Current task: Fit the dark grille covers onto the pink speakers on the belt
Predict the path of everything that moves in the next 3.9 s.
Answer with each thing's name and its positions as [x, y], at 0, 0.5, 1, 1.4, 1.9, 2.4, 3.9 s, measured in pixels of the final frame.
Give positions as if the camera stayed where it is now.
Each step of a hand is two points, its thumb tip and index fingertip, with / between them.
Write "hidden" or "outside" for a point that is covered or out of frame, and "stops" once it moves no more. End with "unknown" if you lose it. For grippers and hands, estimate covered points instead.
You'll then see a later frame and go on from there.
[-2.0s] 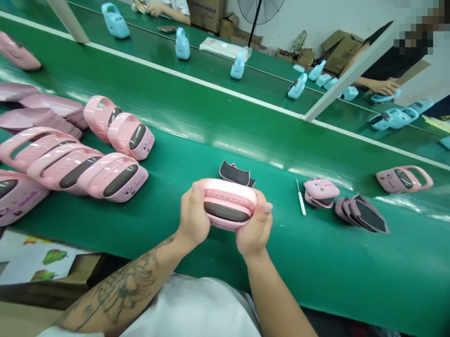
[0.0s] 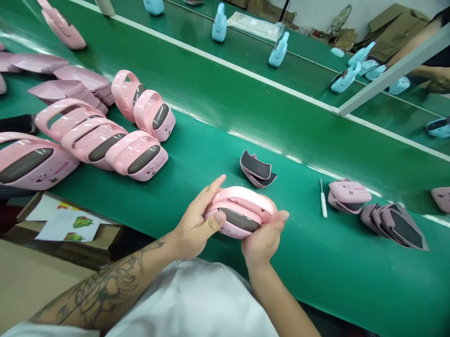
left hand: [226, 211]/[227, 181] [205, 174]/[239, 184] [206, 158]/[246, 191] [207, 178]/[225, 186] [246, 238]/[244, 197] [241, 236]/[237, 192] [246, 240]/[247, 206]
right hand: [285, 211]/[250, 196] [291, 237]/[255, 198] [284, 286]/[263, 206] [298, 204]/[257, 185] [290, 203]/[252, 195] [240, 233]/[248, 196] [238, 233]/[236, 203]

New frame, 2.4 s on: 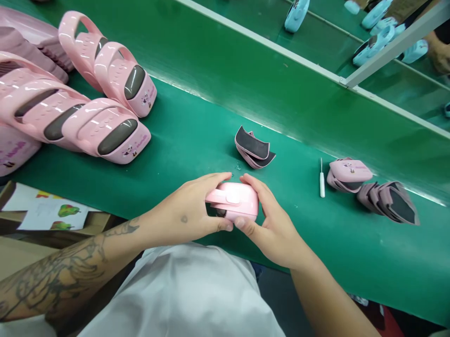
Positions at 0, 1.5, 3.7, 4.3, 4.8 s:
pink speaker with printed cover: [233, 203] [234, 204] [235, 206] [233, 198] [255, 187]
left hand: [235, 221]/[230, 174] [240, 224]/[241, 188] [231, 219]/[235, 204] [233, 213]/[242, 198] [246, 225]/[233, 157]
right hand: [233, 218]/[243, 177] [231, 218]/[229, 186] [230, 220]/[228, 184] [246, 185]/[229, 181] [296, 170]/[255, 164]

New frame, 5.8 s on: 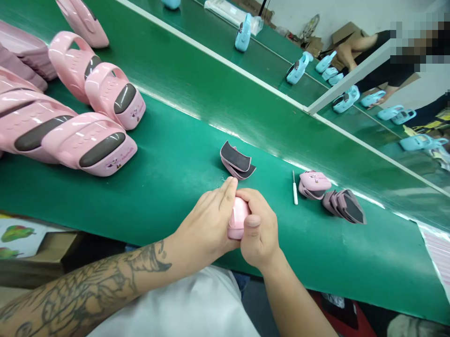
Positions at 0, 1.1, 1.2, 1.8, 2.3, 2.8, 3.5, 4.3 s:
pink speaker with printed cover: [238, 218] [208, 205] [203, 203] [215, 189] [253, 173] [250, 154] [255, 200] [233, 212]
left hand: [243, 227]/[243, 177] [211, 211]/[204, 174] [191, 200]/[198, 172] [178, 149]/[212, 168] [205, 132]/[243, 134] [202, 91]/[236, 137] [254, 235]/[244, 170] [232, 243]/[230, 190]
right hand: [250, 219]/[227, 198] [230, 209]/[236, 185] [202, 226]/[226, 187] [216, 209]/[248, 174] [317, 185]/[268, 158] [303, 160]/[264, 147] [278, 192]/[247, 178] [252, 221]/[261, 190]

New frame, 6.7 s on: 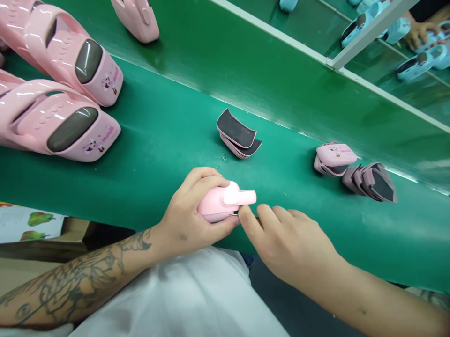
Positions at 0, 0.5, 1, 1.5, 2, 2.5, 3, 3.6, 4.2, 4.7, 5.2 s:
pink speaker with printed cover: [222, 202] [225, 204] [224, 204] [226, 208] [224, 209] [221, 202] [221, 194] [219, 197] [218, 196] [219, 197] [205, 190]
small white screwdriver: hidden hidden hidden hidden hidden [264, 212] [240, 205] [236, 204] [235, 204] [235, 205] [284, 159]
left hand: [236, 210]/[233, 186] [238, 211]/[236, 189] [237, 210]/[235, 190] [233, 215]/[236, 197] [232, 217]/[231, 198] [228, 219]/[223, 183] [229, 214]/[227, 178] [231, 214]/[229, 185] [234, 211]/[229, 187] [235, 213]/[228, 187] [208, 208]/[200, 163]
right hand: [259, 221]/[247, 212] [261, 222]/[258, 231] [264, 217]/[255, 226] [259, 220]/[256, 226] [252, 221]/[251, 215] [258, 220]/[253, 213] [240, 216]/[234, 212] [240, 211]/[241, 219] [253, 217]/[243, 210] [253, 218]/[241, 205] [287, 169]/[282, 158]

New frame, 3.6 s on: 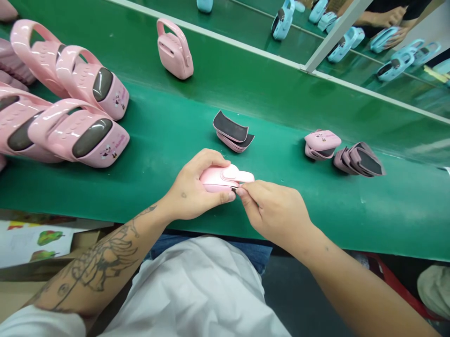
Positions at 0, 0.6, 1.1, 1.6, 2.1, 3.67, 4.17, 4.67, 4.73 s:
pink speaker with printed cover: [222, 180] [222, 180] [222, 181] [210, 174] [225, 148] [217, 174] [215, 173] [249, 163] [250, 158]
small white screwdriver: [238, 188] [237, 189] [238, 191] [277, 149] [238, 177] stops
left hand: [235, 195]/[229, 167] [236, 191]/[229, 169] [238, 193]/[228, 169] [213, 189]/[202, 154] [202, 147]/[211, 136] [182, 142]/[210, 157] [180, 146]/[206, 158] [218, 151]/[237, 126] [215, 140]/[237, 122]
right hand: [242, 189]/[245, 200] [254, 193]/[245, 192] [254, 195]/[243, 189] [281, 158]/[275, 149] [228, 175]/[233, 139] [222, 191]/[227, 160] [214, 195]/[226, 161] [252, 183]/[260, 150] [250, 181]/[261, 147]

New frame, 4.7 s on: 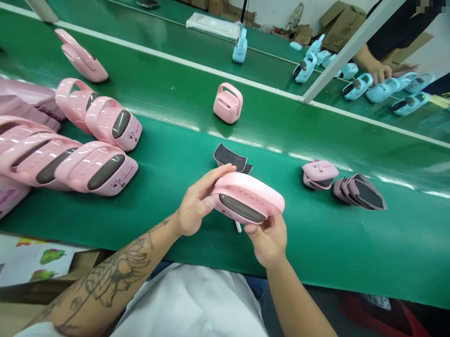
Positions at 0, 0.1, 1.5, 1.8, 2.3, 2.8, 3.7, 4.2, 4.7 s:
pink speaker with printed cover: [246, 199] [246, 196] [273, 122] [270, 128] [293, 118] [307, 130] [339, 102] stops
pink speaker with handle: [228, 104] [228, 104] [228, 104] [228, 104] [228, 104] [228, 104] [213, 124] [205, 135] [193, 127]
dark-lined pink grille cover: [231, 157] [231, 157] [231, 157] [231, 157] [231, 157] [231, 157] [231, 157] [231, 157] [237, 146]
left hand: [215, 199]/[235, 169] [212, 188]/[235, 165] [248, 86]/[261, 106] [278, 141]/[259, 110] [230, 122]/[219, 111] [219, 140]/[221, 144] unknown
right hand: [246, 225]/[257, 186] [244, 224]/[257, 184] [340, 108]/[283, 110] [337, 125]/[282, 120] [298, 108]/[298, 112] [308, 117]/[316, 115] [241, 106]/[233, 121] [246, 157]/[244, 162] [258, 132]/[241, 138]

